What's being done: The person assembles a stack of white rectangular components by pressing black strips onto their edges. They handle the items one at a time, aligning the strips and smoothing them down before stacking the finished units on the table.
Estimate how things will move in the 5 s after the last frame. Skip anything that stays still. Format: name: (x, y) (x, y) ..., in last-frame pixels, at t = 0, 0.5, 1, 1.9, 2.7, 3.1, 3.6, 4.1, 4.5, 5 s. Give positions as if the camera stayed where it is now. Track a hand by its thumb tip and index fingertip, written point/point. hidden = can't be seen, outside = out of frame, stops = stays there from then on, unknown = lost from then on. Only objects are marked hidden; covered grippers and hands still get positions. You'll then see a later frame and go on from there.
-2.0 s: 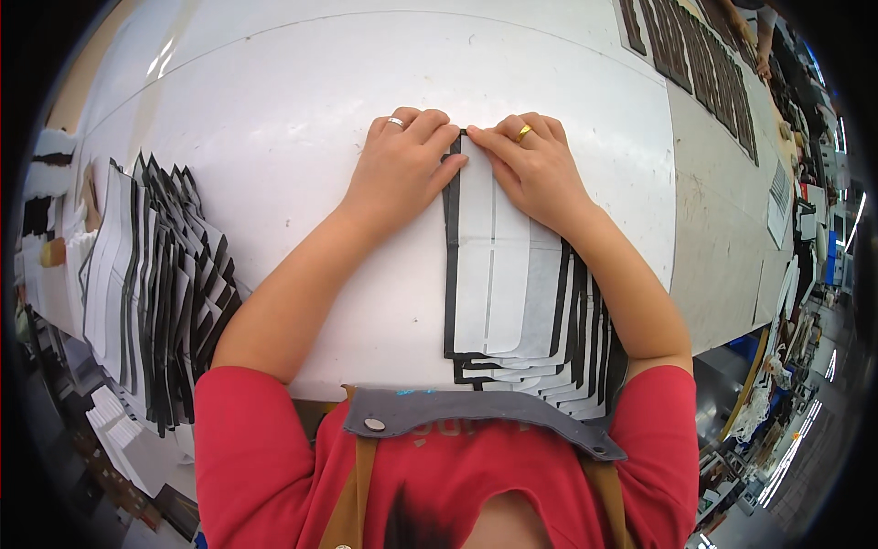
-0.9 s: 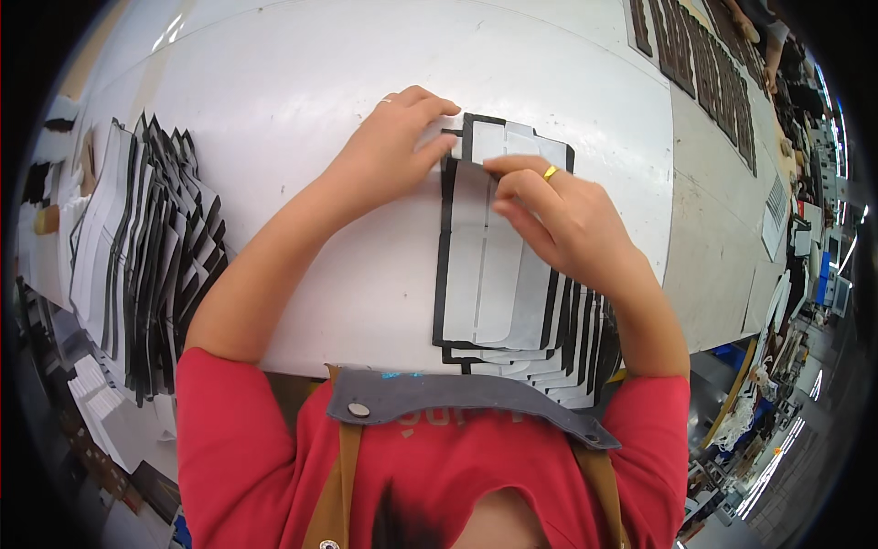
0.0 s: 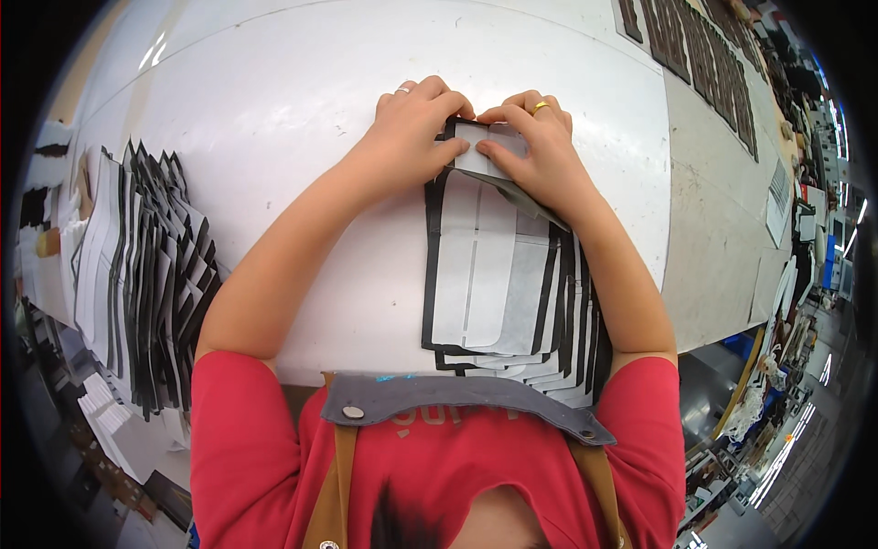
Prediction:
white panel with black edges: (487, 151) (477, 158) (474, 154) (476, 202) hidden hidden hidden hidden hidden hidden
white panel with black edges: hidden hidden hidden (482, 159) (459, 163) (455, 165) (450, 166) (449, 168) (472, 172) hidden
left hand: (459, 144)/(465, 122) (450, 144)/(451, 122) (439, 153)/(443, 133) (426, 157)/(440, 132) (423, 159)/(438, 144) (428, 163)/(434, 143) (421, 174)/(424, 154) (418, 174)/(410, 165) (425, 153)/(424, 135) (447, 188)/(454, 163)
right hand: (484, 145)/(484, 125) (482, 146)/(474, 131) (485, 141)/(467, 128) (511, 209)/(501, 191) (473, 166)/(458, 144) (476, 166)/(456, 151) (473, 164)/(446, 147) (469, 170)/(437, 151) (504, 163)/(505, 151) (485, 186)/(474, 157)

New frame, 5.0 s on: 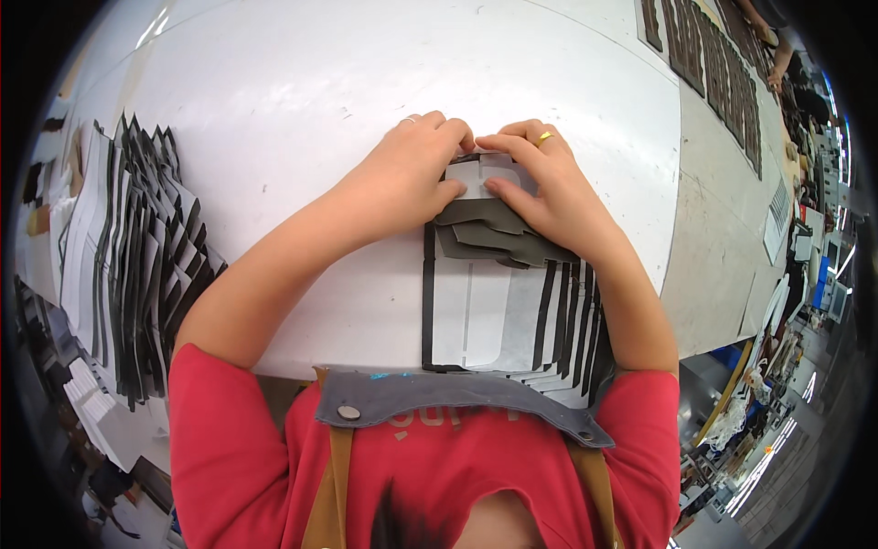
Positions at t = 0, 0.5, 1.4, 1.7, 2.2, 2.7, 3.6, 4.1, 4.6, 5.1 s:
white panel with black edges: (483, 178) (470, 184) (464, 187) (462, 189) (478, 181) hidden hidden hidden hidden hidden
white panel with black edges: hidden hidden hidden hidden hidden (499, 189) (491, 193) (481, 192) (482, 191) (489, 190)
left hand: (454, 181)/(462, 155) (438, 181)/(446, 170) (429, 199)/(436, 175) (423, 200)/(425, 177) (431, 152)/(436, 153) (476, 207)/(480, 176) (459, 198)/(469, 172) (452, 200)/(455, 168) (450, 208)/(448, 186) (443, 204)/(449, 174)
right hand: (494, 181)/(485, 151) (490, 178)/(476, 167) (485, 178)/(458, 163) (484, 180)/(451, 167) (510, 175)/(518, 167) (507, 174)/(504, 158) (505, 187)/(496, 182) (500, 188)/(485, 174) (500, 185)/(481, 166) (508, 177)/(504, 172)

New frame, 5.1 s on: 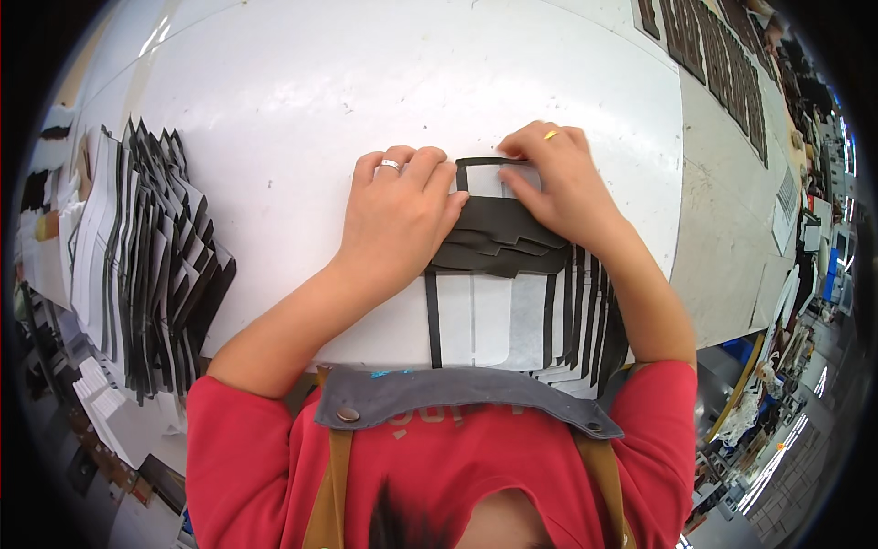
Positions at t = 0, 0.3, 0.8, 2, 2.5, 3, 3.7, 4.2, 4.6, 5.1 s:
white panel with black edges: hidden hidden (523, 189) (504, 189) (504, 189) (504, 180) (527, 193) hidden hidden hidden
left hand: (446, 195)/(451, 165) (461, 180)/(474, 152) (503, 210)/(487, 202) (479, 207)/(479, 173) (468, 211)/(472, 183) (470, 197)/(464, 180) (508, 175)/(494, 171) (520, 214)/(513, 193) (507, 206)/(505, 172) (505, 208)/(504, 183)
right hand: (510, 167)/(506, 162) (536, 168)/(539, 164) (533, 174)/(530, 157) (535, 194)/(505, 177) (535, 189)/(500, 169) (525, 176)/(511, 171) (548, 200)/(545, 193) (537, 184)/(532, 168) (542, 188)/(532, 179) (546, 204)/(527, 199)

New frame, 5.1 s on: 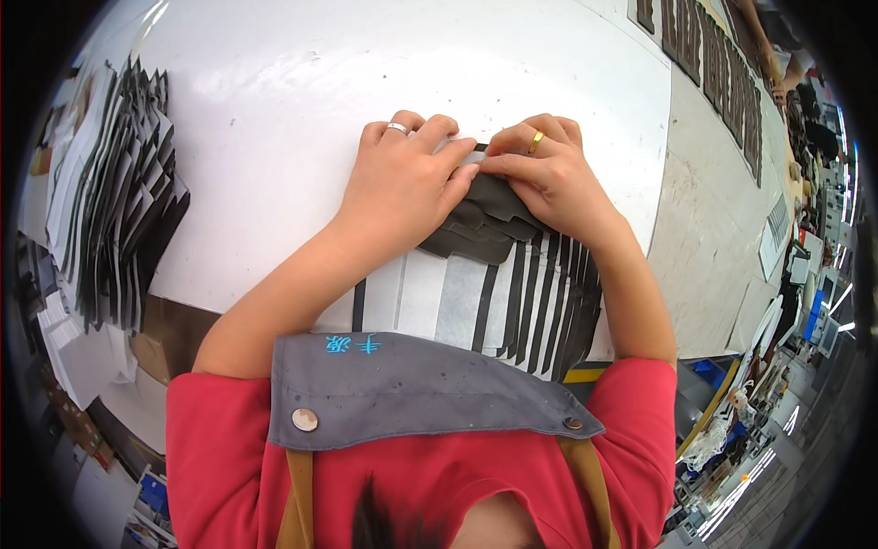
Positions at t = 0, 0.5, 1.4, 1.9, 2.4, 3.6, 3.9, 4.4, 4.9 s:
white panel with black edges: (479, 159) (476, 160) (470, 157) (501, 162) hidden hidden hidden hidden hidden
white panel with black edges: hidden hidden hidden hidden (518, 172) (488, 168) (487, 168) (482, 166) (511, 172)
left hand: (461, 169)/(463, 144) (452, 172)/(448, 143) (454, 176)/(440, 150) (463, 162)/(480, 128) (490, 186)/(486, 174) (474, 183)/(466, 155) (476, 189)/(467, 165) (476, 187)/(458, 173) (484, 177)/(491, 145)
right hand: (507, 171)/(485, 162) (506, 163)/(477, 148) (500, 168)/(468, 155) (534, 155)/(535, 152) (529, 166)/(530, 148) (527, 180)/(494, 158) (527, 183)/(492, 157) (519, 179)/(482, 161) (541, 170)/(544, 166)

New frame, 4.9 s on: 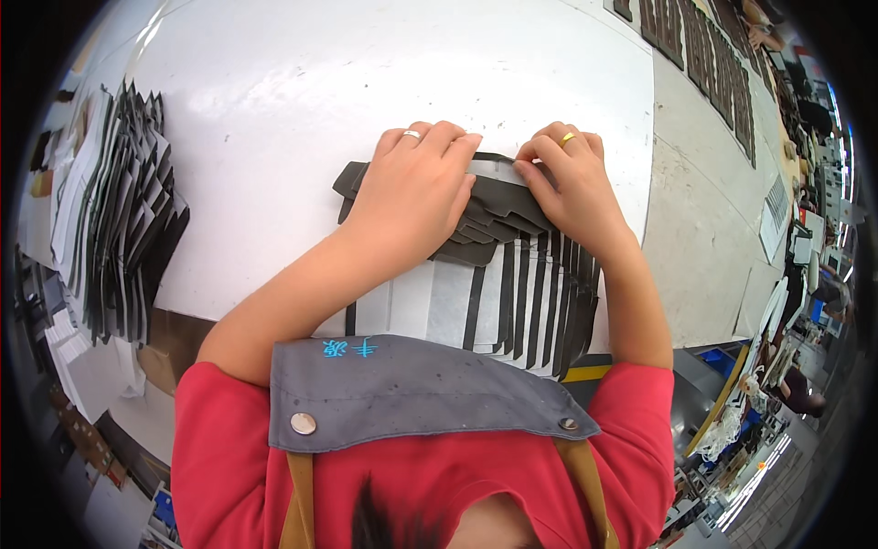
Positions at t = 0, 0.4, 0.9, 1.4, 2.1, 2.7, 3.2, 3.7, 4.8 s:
white panel with black edges: hidden (517, 187) (498, 180) (498, 183) (492, 182) (496, 182) (514, 202) hidden hidden
left hand: (467, 176)/(472, 144) (489, 198)/(485, 183) (478, 184)/(477, 160) (476, 188)/(471, 166) (472, 196)/(458, 175) (466, 193)/(462, 167) (482, 189)/(490, 178) (499, 203)/(500, 177) (485, 206)/(473, 178)
right hand: (524, 164)/(527, 160) (528, 171)/(526, 155) (515, 177)/(502, 168) (524, 187)/(501, 176) (522, 180)/(491, 164) (526, 171)/(524, 166) (530, 201)/(539, 196) (534, 186)/(533, 170) (530, 198)/(503, 179)

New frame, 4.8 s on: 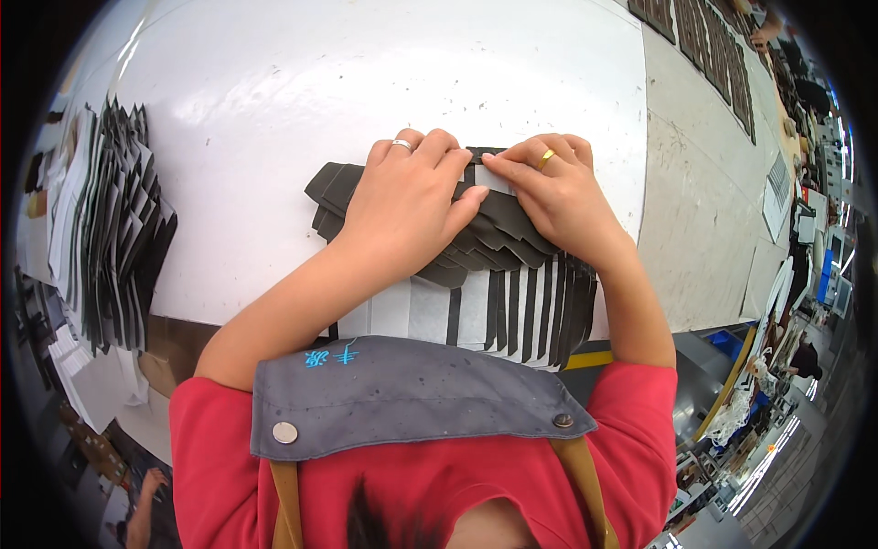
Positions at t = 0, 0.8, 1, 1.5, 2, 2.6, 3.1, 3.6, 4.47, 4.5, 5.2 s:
white panel with black edges: hidden hidden hidden (529, 181) (511, 178) (499, 176) (496, 180) (494, 181) (506, 180) (507, 180) (539, 216)
left hand: (473, 191)/(459, 162) (465, 196)/(457, 172) (461, 194)/(455, 163) (499, 204)/(497, 191) (484, 186)/(475, 146) (481, 190)/(474, 163) (475, 193)/(463, 161) (473, 197)/(465, 167) (477, 188)/(470, 148) (477, 187)/(471, 147) (502, 207)/(506, 192)
right hand: (520, 181)/(490, 162) (510, 181)/(488, 174) (520, 167)/(519, 161) (555, 181)/(553, 166) (524, 168)/(511, 151) (524, 185)/(506, 175) (527, 183)/(495, 163) (524, 180)/(494, 158) (535, 164)/(536, 161) (536, 164)/(536, 161) (539, 171)/(535, 152)

